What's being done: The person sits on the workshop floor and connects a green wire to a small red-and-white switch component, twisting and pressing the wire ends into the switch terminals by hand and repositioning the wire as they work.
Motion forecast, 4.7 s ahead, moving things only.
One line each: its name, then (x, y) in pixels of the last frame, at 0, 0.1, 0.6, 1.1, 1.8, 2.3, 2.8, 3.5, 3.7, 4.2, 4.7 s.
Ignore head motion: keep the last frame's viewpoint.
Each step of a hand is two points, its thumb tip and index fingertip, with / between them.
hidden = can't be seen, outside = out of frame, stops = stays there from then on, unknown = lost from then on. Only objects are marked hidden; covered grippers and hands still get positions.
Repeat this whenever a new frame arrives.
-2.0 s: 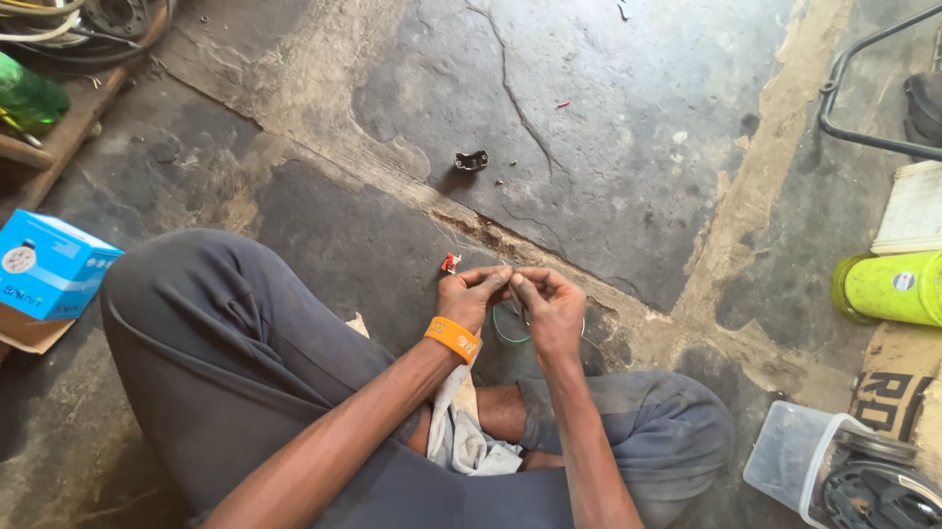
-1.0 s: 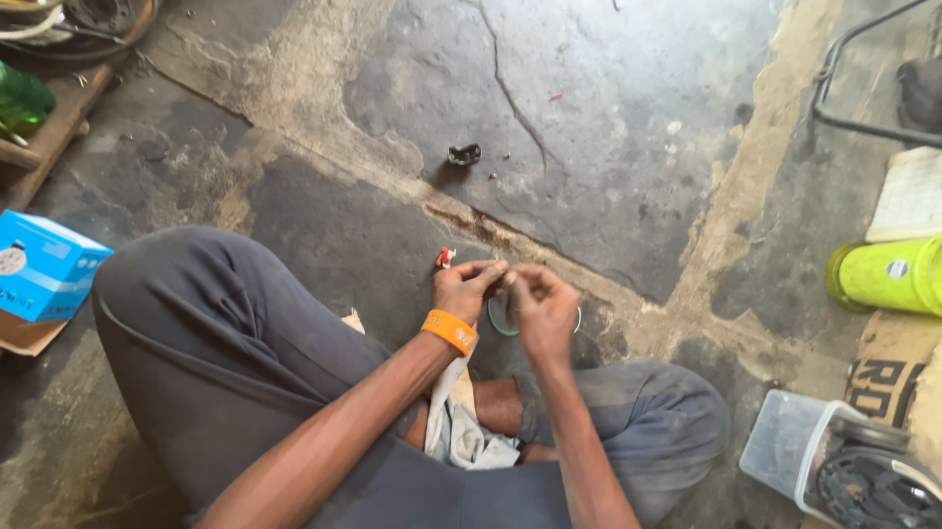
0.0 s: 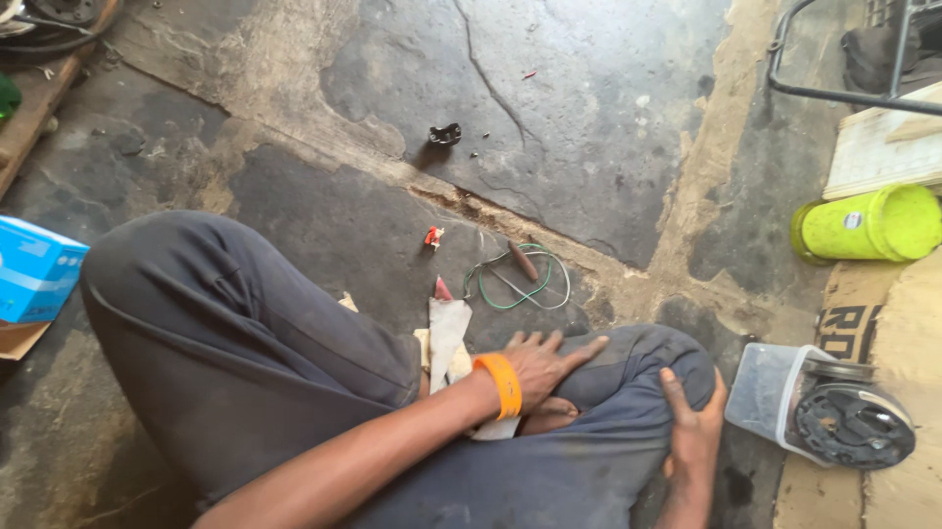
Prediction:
red-and-white switch component: (433, 237) (433, 237) (433, 237) hidden hidden (480, 246) (485, 234) (502, 229) (503, 229) (508, 230) (508, 235)
left hand: (570, 418)/(603, 339) (575, 403)/(613, 351) (579, 405)/(607, 376) (438, 231)/(438, 210) (431, 228)/(441, 215) (472, 246)/(481, 233) (488, 241)/(490, 223) (511, 247)/(508, 223) (514, 248)/(514, 223) (507, 234)/(515, 220) (506, 240)/(505, 228)
right hand: (666, 372)/(707, 361) (668, 374)/(704, 358) (685, 393)/(726, 396) (641, 388)/(644, 372) (490, 261)/(489, 239) (500, 250)/(492, 240) (506, 242)/(505, 231) (517, 244)/(520, 221) (516, 244)/(521, 221) (513, 252)/(522, 223) (517, 239)/(520, 228)

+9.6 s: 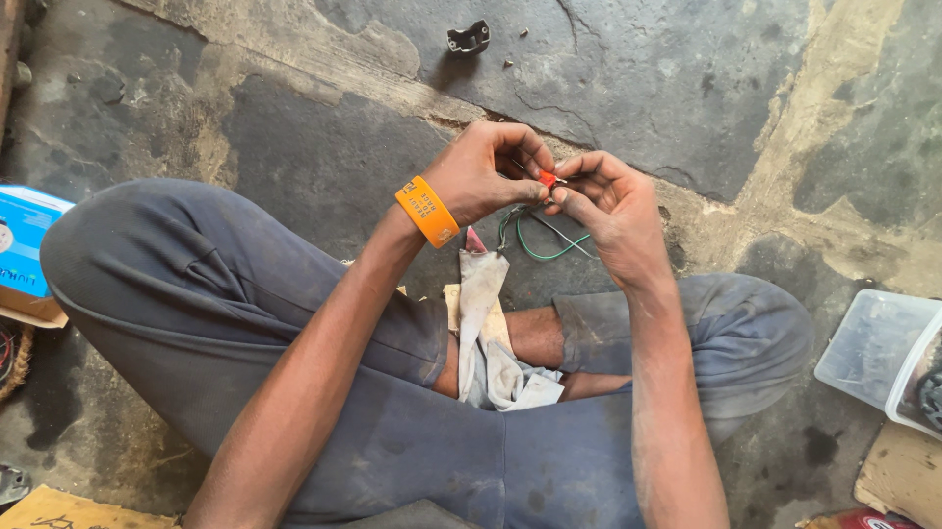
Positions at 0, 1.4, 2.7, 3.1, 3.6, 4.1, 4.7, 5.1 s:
red-and-white switch component: (549, 181) (549, 188) (549, 188) (549, 187) (549, 187) (548, 187) (535, 169) (532, 158)
green wire with contact piece: (540, 237) (540, 237) (540, 237) (540, 237) (540, 237) (540, 237) (540, 237) (573, 211)
left hand: (548, 195)/(548, 177) (543, 194)/(549, 179) (544, 194)/(548, 179) (547, 197)/(550, 181) (546, 195)/(549, 181) (548, 192)/(550, 180) (529, 177)/(537, 160) (522, 162)/(531, 151)
right hand: (558, 195)/(559, 174) (564, 191)/(558, 177) (564, 193)/(558, 177) (557, 195)/(556, 178) (560, 192)/(557, 179) (565, 191)/(559, 175) (584, 190)/(579, 172) (506, 251)/(496, 240)

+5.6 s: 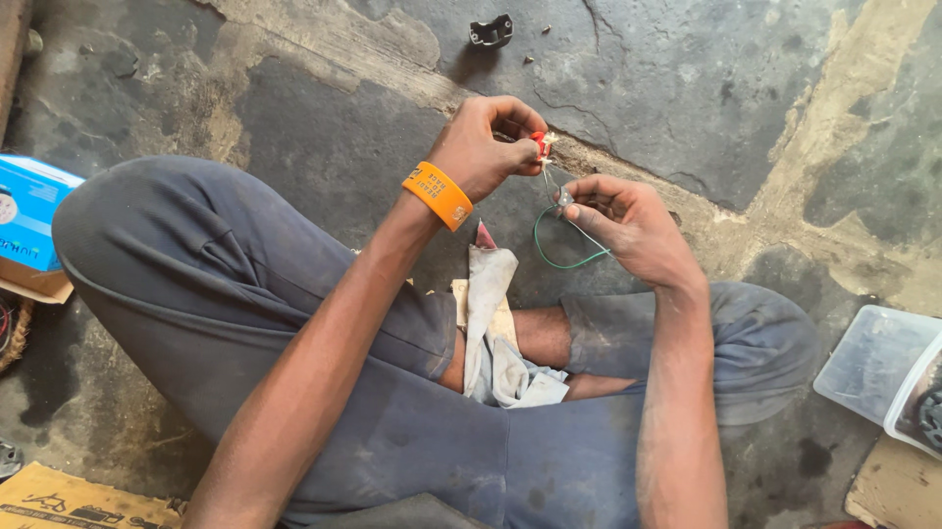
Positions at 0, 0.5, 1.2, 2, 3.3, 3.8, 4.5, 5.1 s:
red-and-white switch component: (543, 147) (545, 148) (551, 156) (563, 165) stops
green wire with contact piece: (564, 235) (574, 248) (586, 249) (596, 243) (591, 237) (574, 228) (557, 237) (551, 234)
left hand: (540, 146)/(543, 139) (542, 150)/(546, 141) (546, 161)/(551, 150) (556, 172)/(564, 156) (560, 174)/(564, 162) (560, 174)/(563, 162) (560, 176)/(564, 162) (556, 182)/(562, 166)
right hand: (569, 213)/(560, 199) (581, 202)/(578, 169) (637, 192)/(595, 144) (634, 173)/(625, 149) (660, 166)/(654, 149) (622, 172)/(615, 154) (596, 181)/(593, 173) (594, 179)/(588, 174)

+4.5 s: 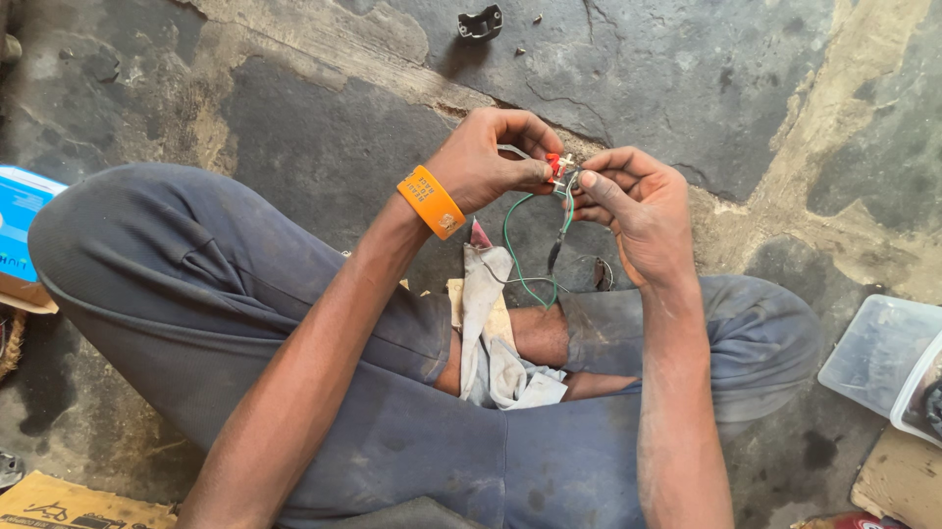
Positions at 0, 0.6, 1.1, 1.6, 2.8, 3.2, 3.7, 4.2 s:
right hand: (590, 177)/(588, 169) (588, 175)/(582, 170) (584, 173)/(577, 169) (578, 177)/(578, 169) (577, 165)/(576, 159) (577, 170)/(572, 167) (573, 169)/(570, 167) (570, 166)/(572, 161)

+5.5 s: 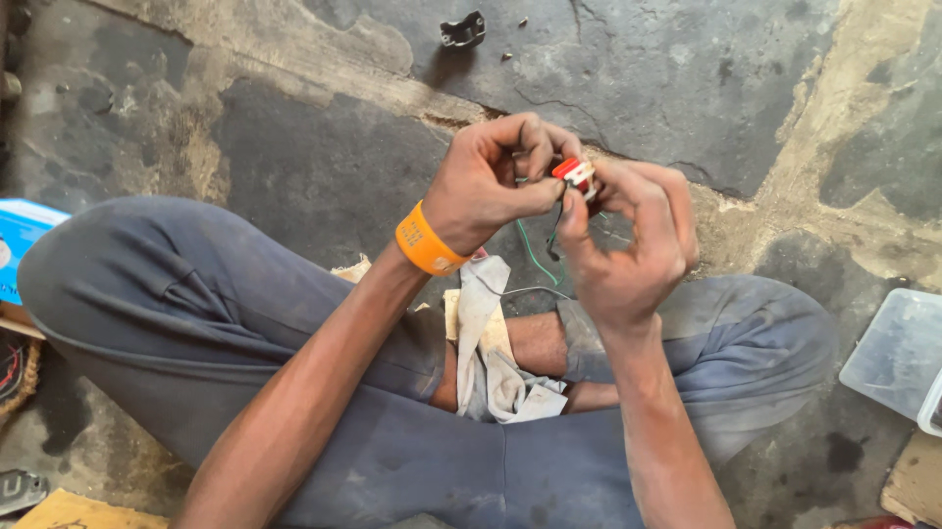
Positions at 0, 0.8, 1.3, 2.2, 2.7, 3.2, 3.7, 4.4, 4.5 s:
red-and-white switch component: (574, 175) (587, 200) (591, 191) (589, 184) (586, 167) (585, 179) (584, 166) (567, 174) (570, 184)
left hand: (558, 191)/(525, 180) (564, 212)/(529, 201) (573, 209)/(537, 189) (568, 205)/(525, 197) (572, 181)/(559, 152) (564, 175)/(578, 144) (577, 180)/(571, 159) (569, 188)/(566, 175) (565, 180)/(564, 174)
right hand: (571, 186)/(600, 165) (575, 206)/(617, 195) (586, 209)/(624, 188) (592, 204)/(615, 175) (588, 194)/(610, 151) (579, 208)/(605, 161) (593, 186)/(600, 158) (575, 191)/(576, 163) (579, 190)/(572, 162)

